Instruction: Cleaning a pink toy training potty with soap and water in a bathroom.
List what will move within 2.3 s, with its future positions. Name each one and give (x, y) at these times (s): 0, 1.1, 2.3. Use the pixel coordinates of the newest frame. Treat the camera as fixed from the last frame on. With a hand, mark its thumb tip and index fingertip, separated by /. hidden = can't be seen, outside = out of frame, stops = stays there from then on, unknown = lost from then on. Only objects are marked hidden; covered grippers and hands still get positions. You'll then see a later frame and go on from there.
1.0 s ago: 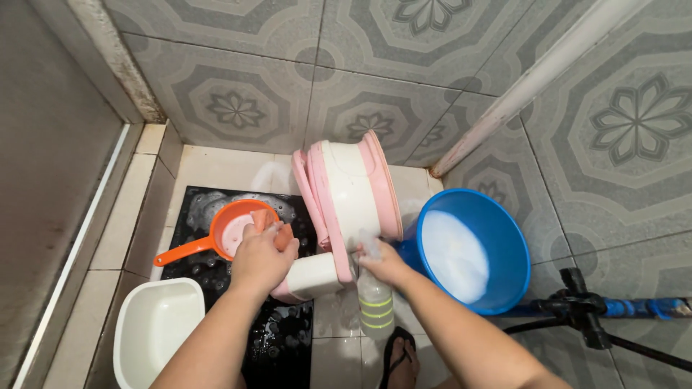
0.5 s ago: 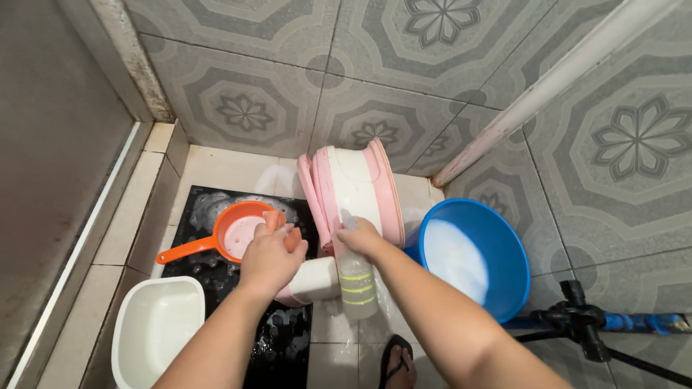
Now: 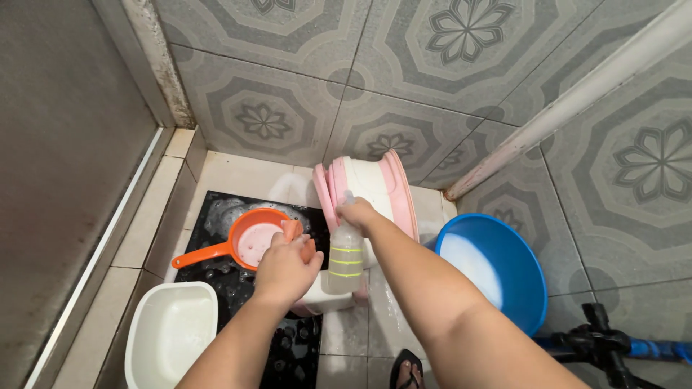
pink and white toy potty: (368, 194) (368, 194) (352, 211)
clear spray bottle with yellow-green stripes: (346, 253) (401, 293) (393, 268)
orange sponge: (299, 240) (301, 266) (286, 247)
left hand: (319, 253)/(307, 237) (309, 267)/(299, 258) (309, 267)/(290, 256)
right hand: (338, 211)/(338, 215) (399, 257)/(400, 246) (392, 228)/(390, 223)

